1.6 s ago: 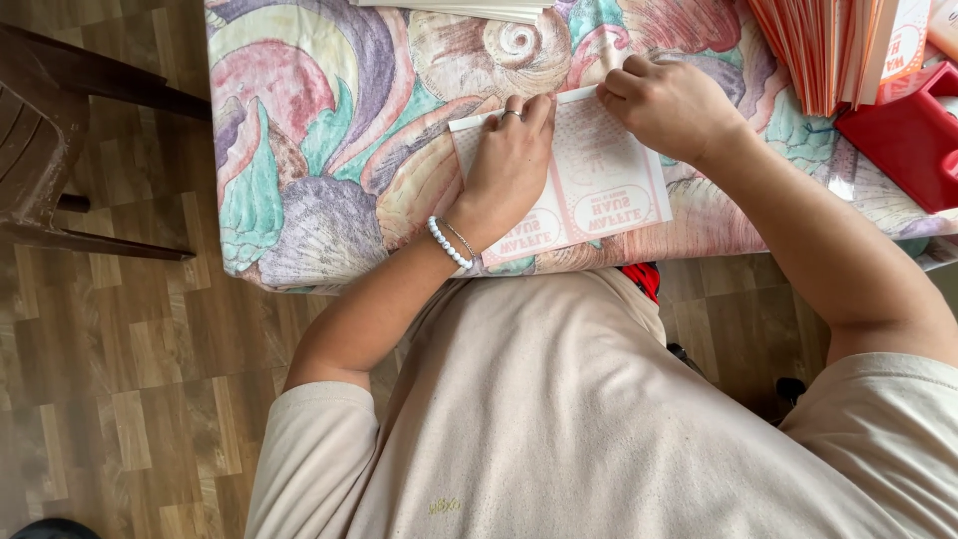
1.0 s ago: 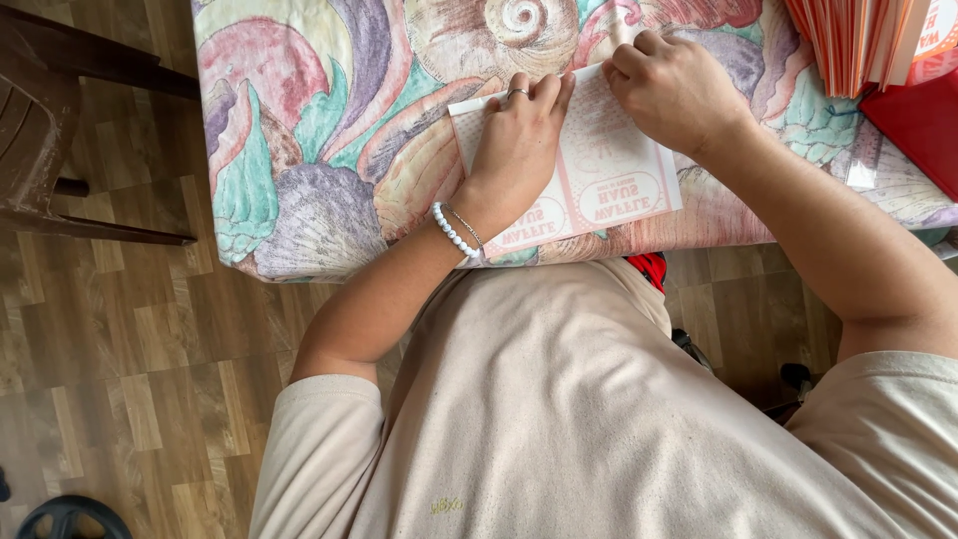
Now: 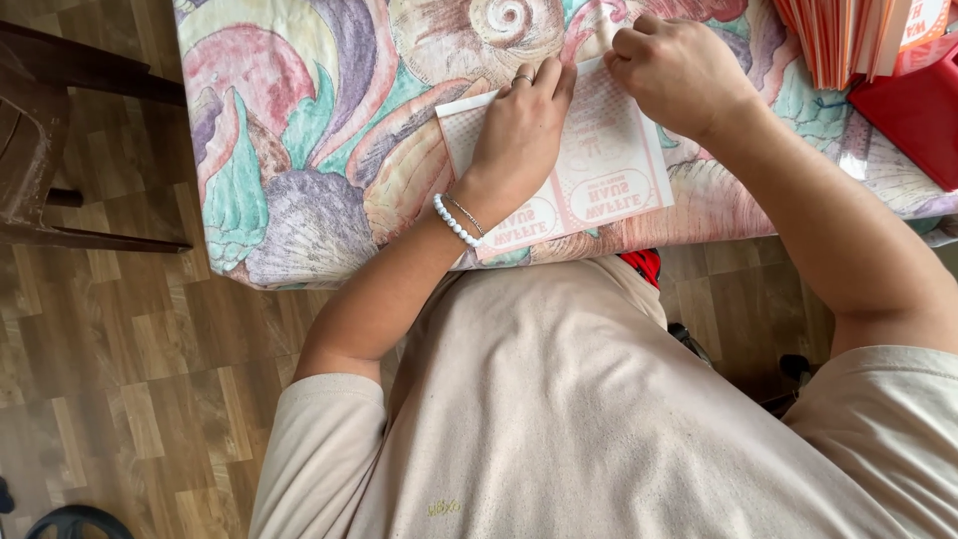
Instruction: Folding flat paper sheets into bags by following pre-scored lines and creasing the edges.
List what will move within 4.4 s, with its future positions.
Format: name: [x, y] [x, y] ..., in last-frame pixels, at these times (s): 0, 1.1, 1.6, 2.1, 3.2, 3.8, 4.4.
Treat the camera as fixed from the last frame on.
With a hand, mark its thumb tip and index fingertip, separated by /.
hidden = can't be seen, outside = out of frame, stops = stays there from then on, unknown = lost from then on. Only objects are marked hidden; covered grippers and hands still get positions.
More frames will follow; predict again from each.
orange-printed Waffle Haus paper bag sheets: [555, 154] [554, 155] [551, 158] [564, 53] [566, 99] [560, 101] [542, 194]
left hand: [542, 105]/[567, 69] [541, 100]/[566, 69] [548, 90]/[569, 48] [482, 40]/outside [451, 112]/[469, 59] [440, 131]/[473, 107] [481, 161]/[481, 196]
right hand: [637, 52]/[640, 76] [647, 70]/[633, 43] [711, 95]/[713, 21] [732, 87]/outside [574, 96]/[613, 63] [575, 114]/[608, 89] [487, 125]/[500, 30]

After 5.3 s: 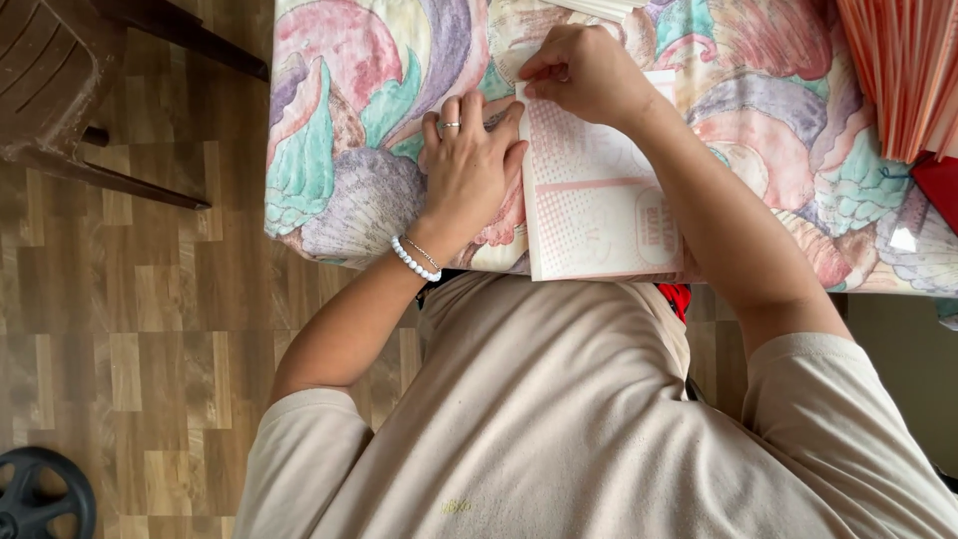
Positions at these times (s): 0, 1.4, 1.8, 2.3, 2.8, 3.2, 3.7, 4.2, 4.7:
left hand: [522, 142]/[515, 111] [524, 139]/[519, 104] [505, 129]/[527, 100] [517, 135]/[521, 99] [521, 134]/[545, 75] [520, 130]/[535, 97] [530, 118]/[556, 86] [536, 124]/[565, 86] [544, 107]/[568, 95]
right hand: [529, 90]/[521, 77] [530, 93]/[528, 94] [545, 98]/[548, 112] [555, 102]/[520, 93] [566, 94]/[591, 105] [570, 89]/[594, 106] [596, 91]/[598, 92] [601, 81]/[626, 108] [603, 86]/[622, 102]

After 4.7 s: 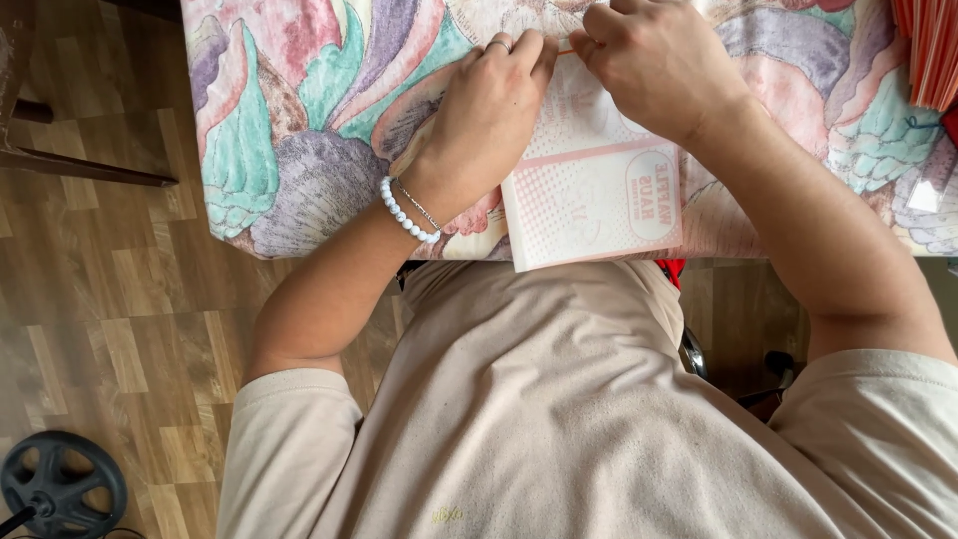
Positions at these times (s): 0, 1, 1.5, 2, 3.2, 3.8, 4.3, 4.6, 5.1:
orange-printed Waffle Haus paper bag sheets: [585, 150] [586, 150] [585, 150] [582, 147] [678, 120] [663, 138] [649, 145] [646, 142] [637, 228]
left hand: [514, 74]/[542, 56] [522, 81]/[569, 48] [541, 83]/[591, 34] [563, 57]/[567, 17] [535, 137]/[543, 91] [532, 150]/[542, 122] [517, 150]/[526, 123] [511, 147]/[521, 124] [516, 156]/[519, 170]
right hand: [585, 39]/[608, 57] [669, 42]/[655, 63] [672, 35]/[623, 19] [740, 32]/outside [722, 111]/[753, 89] [762, 144]/[785, 82] [757, 155]/[778, 111] [756, 151]/[777, 108] [787, 184]/[783, 179]

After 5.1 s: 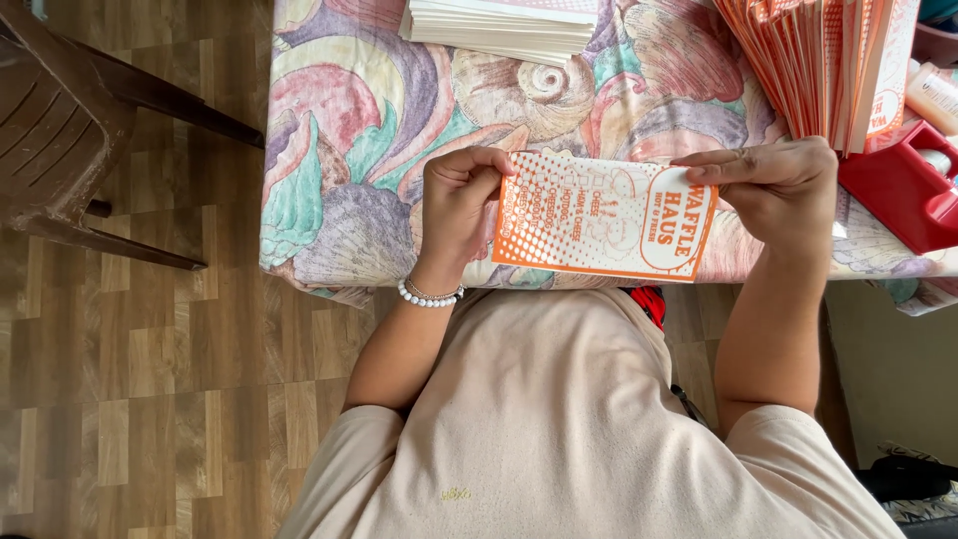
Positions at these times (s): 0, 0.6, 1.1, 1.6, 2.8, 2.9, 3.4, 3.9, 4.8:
orange-printed Waffle Haus paper bag sheets: [602, 216] [607, 209] [629, 197] [618, 222] [610, 224] [609, 225] [605, 234] [563, 148] [559, 188]
left hand: [509, 166]/[511, 171] [612, 147]/[621, 54] [583, 192]/[580, 151] [587, 187]/[583, 160] [565, 186]/[565, 172] [561, 187]/[564, 176] [557, 190]/[550, 187] [497, 139]/[493, 139] [512, 215]/[522, 173]
right hand: [706, 180]/[699, 172] [592, 202]/[612, 76] [627, 188]/[665, 102] [630, 175]/[645, 158] [654, 200]/[689, 117] [660, 199]/[690, 120] [660, 177]/[685, 104] [516, 187]/[519, 185] [542, 226]/[544, 225]

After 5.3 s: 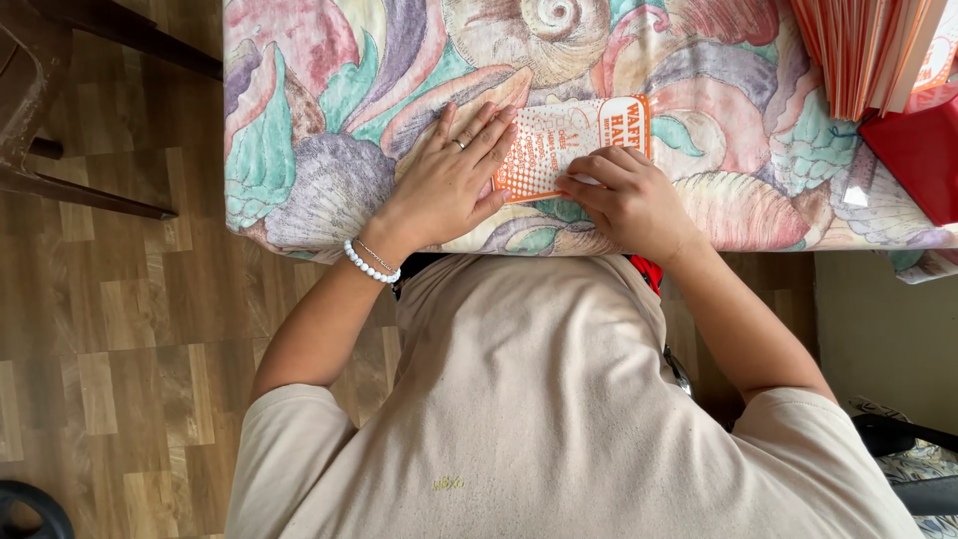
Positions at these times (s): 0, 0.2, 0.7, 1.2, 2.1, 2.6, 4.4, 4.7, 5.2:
orange-printed Waffle Haus paper bag sheets: [569, 150] [569, 149] [568, 150] [568, 148] [563, 147] [566, 145] hidden outside outside
left hand: [511, 195]/[518, 132] [509, 195]/[518, 131] [510, 194]/[517, 124] [508, 194]/[518, 123] [506, 196]/[513, 125] [513, 198]/[513, 119] [494, 172]/[456, 76] [492, 173]/[455, 73] [486, 162]/[445, 72]
right hand: [564, 189]/[565, 188] [571, 195]/[571, 195] [604, 191]/[588, 189] [572, 184]/[559, 148] [597, 140]/[617, 96] [607, 194]/[586, 187] unknown

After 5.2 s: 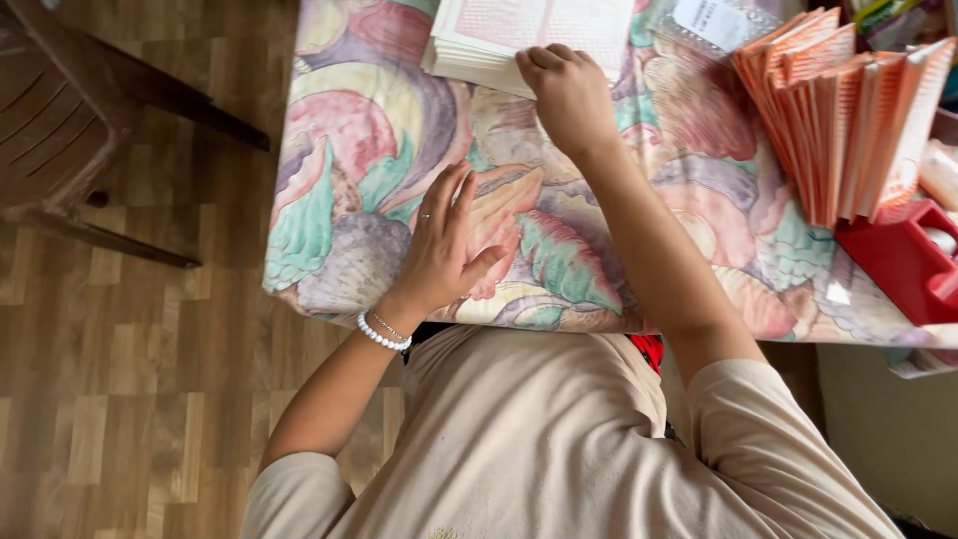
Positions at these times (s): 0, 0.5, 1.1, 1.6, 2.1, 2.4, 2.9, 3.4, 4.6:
bunch of flat white printed paper sheets: [536, 18] outside outside outside outside outside outside [601, 163] [607, 172]
left hand: [506, 250]/[476, 177] [501, 71]/[486, 82] [513, 51]/[509, 52] [521, 51]/[518, 61] [508, 54]/[507, 55] [531, 54]/[517, 20] [554, 53]/[526, 10] [534, 150]/[540, 140] [517, 162]/[526, 154]
right hand: [533, 76]/[522, 63] [548, 59]/[547, 44] [555, 55]/[547, 48] [554, 43]/[557, 49] [541, 71]/[550, 66] [562, 42]/[558, 50] [568, 46]/[577, 58] [633, 195]/[692, 135] [644, 187]/[670, 176]

